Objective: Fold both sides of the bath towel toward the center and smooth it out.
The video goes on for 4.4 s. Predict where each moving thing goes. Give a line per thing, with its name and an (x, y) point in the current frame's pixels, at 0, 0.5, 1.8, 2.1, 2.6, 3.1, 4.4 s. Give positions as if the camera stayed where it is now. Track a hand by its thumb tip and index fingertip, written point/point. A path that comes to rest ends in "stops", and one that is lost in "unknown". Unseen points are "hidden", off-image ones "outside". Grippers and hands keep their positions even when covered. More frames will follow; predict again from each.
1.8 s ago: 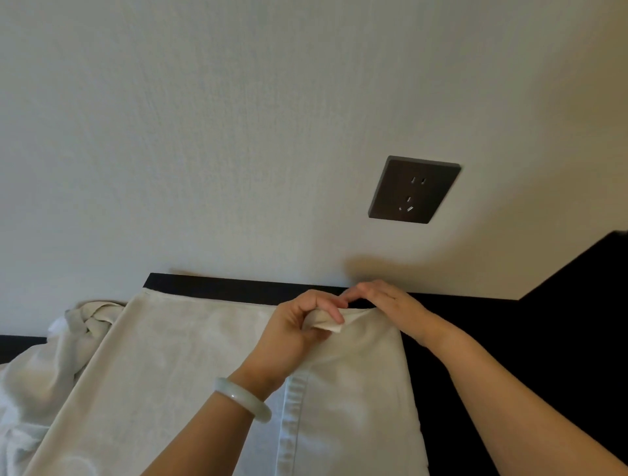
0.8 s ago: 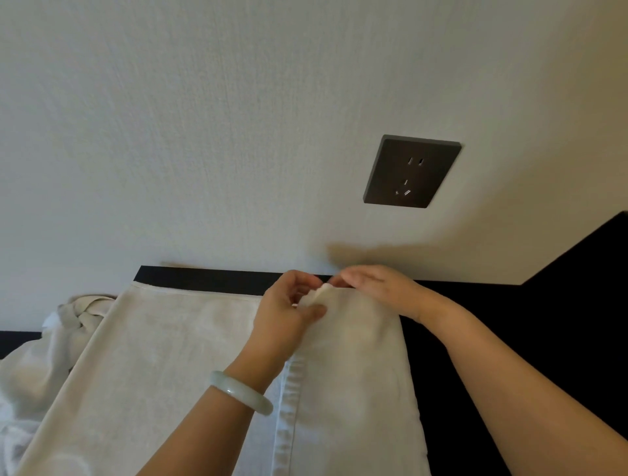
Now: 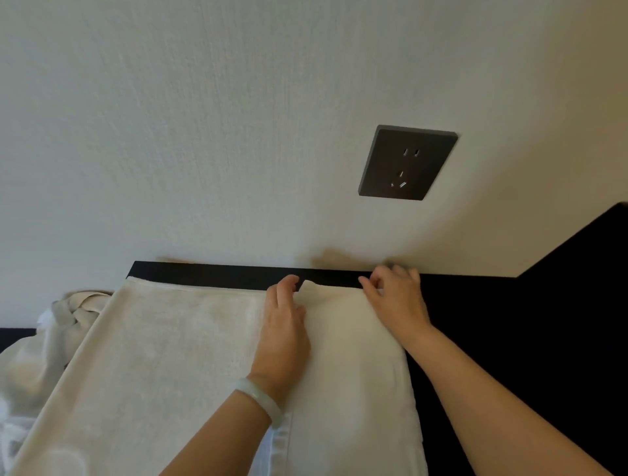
white bath towel: (250, 385) (244, 389) outside outside outside outside outside
left hand: (298, 307)/(296, 279) (297, 308)/(293, 288) outside/(290, 414) outside/(220, 428) (71, 452)/(36, 422) outside/(122, 430) outside/(280, 438)
right hand: (360, 280)/(374, 289) (332, 318)/(346, 278) outside/(346, 401) outside/(298, 433) outside/(293, 445) (316, 475)/(323, 420) (343, 396)/(324, 387)

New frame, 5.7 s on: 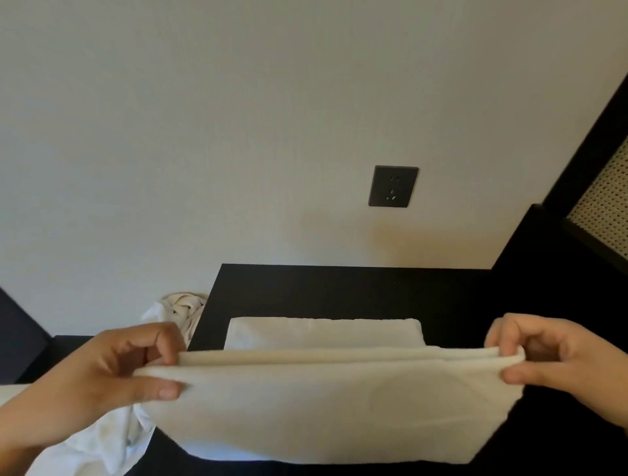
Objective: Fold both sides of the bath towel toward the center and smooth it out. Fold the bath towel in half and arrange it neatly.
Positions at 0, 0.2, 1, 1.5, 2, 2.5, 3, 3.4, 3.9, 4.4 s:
white bath towel: (332, 393) (332, 385) (328, 374) (332, 372) (329, 370) (331, 362) (323, 361) (331, 362) (326, 363) (325, 366)
left hand: (172, 395)/(154, 380) (193, 349)/(177, 344) (246, 312)/(248, 318) (249, 311)/(244, 298) (288, 328)/(290, 303) (226, 410)/(221, 405) (215, 389)/(210, 401) (240, 377)/(240, 340) (269, 342)/(263, 310) (270, 335)/(263, 304)
right hand: (499, 376)/(505, 361) (484, 343)/(484, 341) (407, 317)/(403, 318) (402, 300)/(409, 294) (306, 322)/(312, 294) (242, 328)/(242, 301) (250, 324)/(245, 304) (253, 327)/(247, 306) (267, 304)/(261, 290) (325, 329)/(328, 298)

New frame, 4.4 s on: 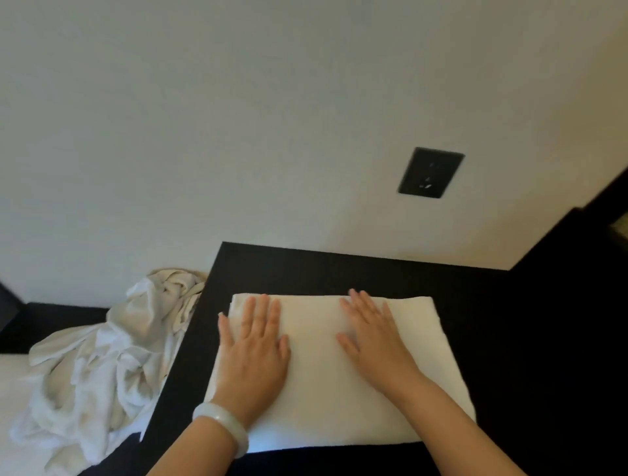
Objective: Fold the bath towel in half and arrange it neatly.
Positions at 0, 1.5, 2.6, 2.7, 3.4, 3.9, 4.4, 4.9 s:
white bath towel: (339, 371) (333, 359) (327, 378) (332, 377) (341, 377) stops
left hand: (280, 334)/(271, 297) (438, 367)/(435, 326) (429, 358)/(424, 323) (428, 359)/(424, 325) (342, 352)/(334, 337) (327, 342)/(320, 316) (305, 361)/(293, 329) (245, 389)/(241, 345)
right hand: (340, 328)/(343, 294) (441, 365)/(444, 391) (425, 360)/(431, 328) (433, 333)/(434, 308) (349, 331)/(346, 299) (356, 329)/(358, 296) (380, 344)/(386, 319) (418, 373)/(432, 340)

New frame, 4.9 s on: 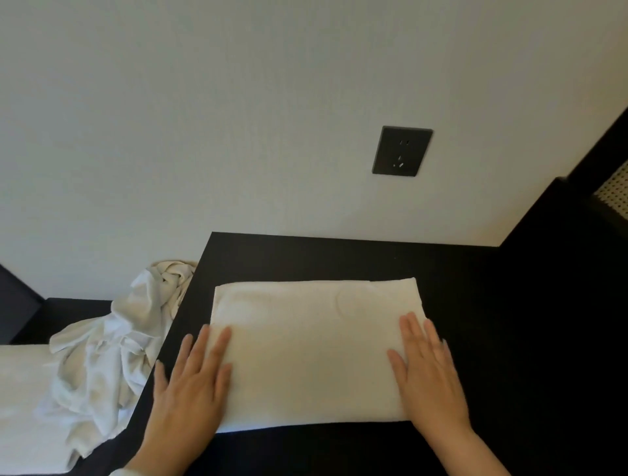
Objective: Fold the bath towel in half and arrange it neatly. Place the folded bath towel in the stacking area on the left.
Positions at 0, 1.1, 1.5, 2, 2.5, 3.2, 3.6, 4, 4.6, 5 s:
white bath towel: (319, 353) (188, 430) outside outside outside outside outside outside outside outside
white bath towel: (118, 353) (118, 353) (118, 353) (118, 353) (118, 353) (118, 353) (118, 353) (118, 353) (118, 353) (43, 316)
left hand: (224, 361)/(221, 323) (86, 413)/(90, 409) outside outside outside outside outside outside (22, 362)/(38, 331) (68, 332)/(80, 306)
right hand: (393, 345)/(409, 315) (292, 320)/(307, 299) (67, 399)/(95, 368) (18, 428)/(40, 398) (12, 405)/(39, 382) (48, 380)/(77, 371) (40, 393)/(70, 369) (19, 408)/(48, 373) (88, 324)/(113, 293) (120, 287)/(113, 281)

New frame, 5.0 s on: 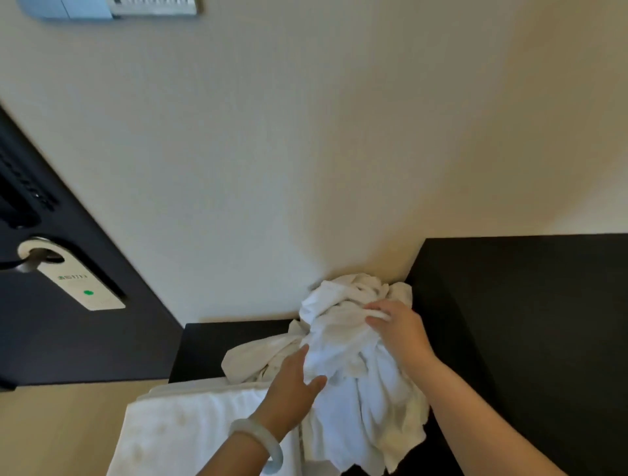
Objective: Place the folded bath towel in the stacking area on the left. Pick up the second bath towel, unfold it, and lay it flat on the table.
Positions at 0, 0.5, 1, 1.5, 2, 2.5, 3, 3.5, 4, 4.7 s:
white bath towel: (361, 363) (516, 269) (481, 316) (561, 303) (566, 330) (560, 323) outside (580, 321) outside (624, 317)
left hand: (326, 372)/(311, 338) (443, 315)/(404, 258) (481, 324)/(447, 282) (532, 298)/(524, 299) outside (568, 277)/(562, 278) outside (620, 288)/(590, 258) outside outside
right hand: (366, 314)/(361, 307) outside (542, 321)/(553, 276) outside outside outside outside outside outside outside

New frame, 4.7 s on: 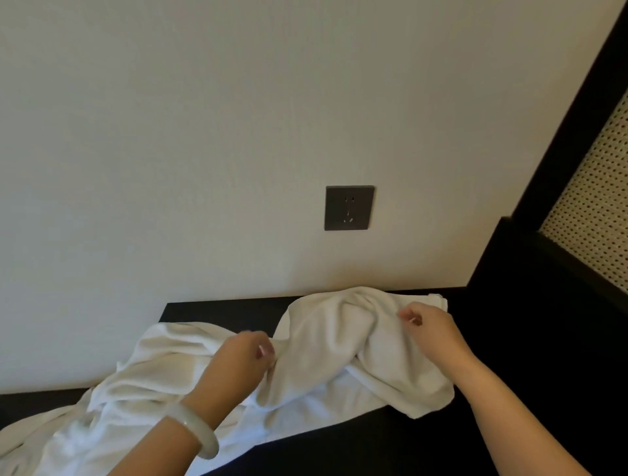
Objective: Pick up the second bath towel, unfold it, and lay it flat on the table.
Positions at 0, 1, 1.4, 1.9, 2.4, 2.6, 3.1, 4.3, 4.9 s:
white bath towel: (280, 378) (278, 343) (300, 345) (293, 353) (273, 372) (284, 358) (305, 337) (289, 368) (274, 374)
left hand: (274, 350)/(276, 352) (217, 255)/(224, 261) (200, 261)/(212, 268) (185, 276)/(196, 285) (310, 304)/(295, 303) (267, 314)/(255, 321) (315, 212)/(318, 223) (319, 294)/(319, 303) (260, 318)/(260, 318)
right hand: (402, 320)/(394, 317) (335, 301)/(345, 294) (430, 316)/(436, 308) (438, 301)/(438, 300) (315, 314)/(314, 317) (387, 268)/(381, 264) (408, 222)/(410, 196) (337, 307)/(327, 271) (360, 283)/(353, 275)

